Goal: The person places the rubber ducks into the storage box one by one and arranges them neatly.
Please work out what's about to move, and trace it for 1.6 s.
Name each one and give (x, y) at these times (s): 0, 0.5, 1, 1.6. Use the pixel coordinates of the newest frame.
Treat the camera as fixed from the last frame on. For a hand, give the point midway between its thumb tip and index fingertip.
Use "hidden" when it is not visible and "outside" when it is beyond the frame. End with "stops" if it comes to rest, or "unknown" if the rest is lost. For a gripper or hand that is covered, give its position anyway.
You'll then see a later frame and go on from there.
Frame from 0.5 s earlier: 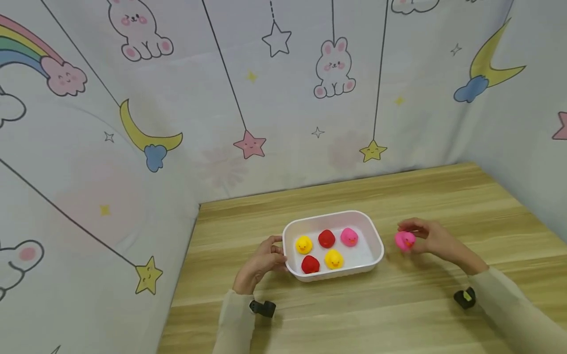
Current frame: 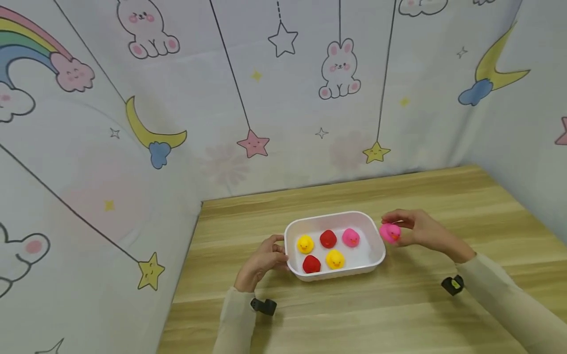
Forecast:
pink rubber duck: (390, 233) (369, 235) (357, 249) (356, 254)
right hand: (380, 230) (359, 235) (348, 247) (348, 254)

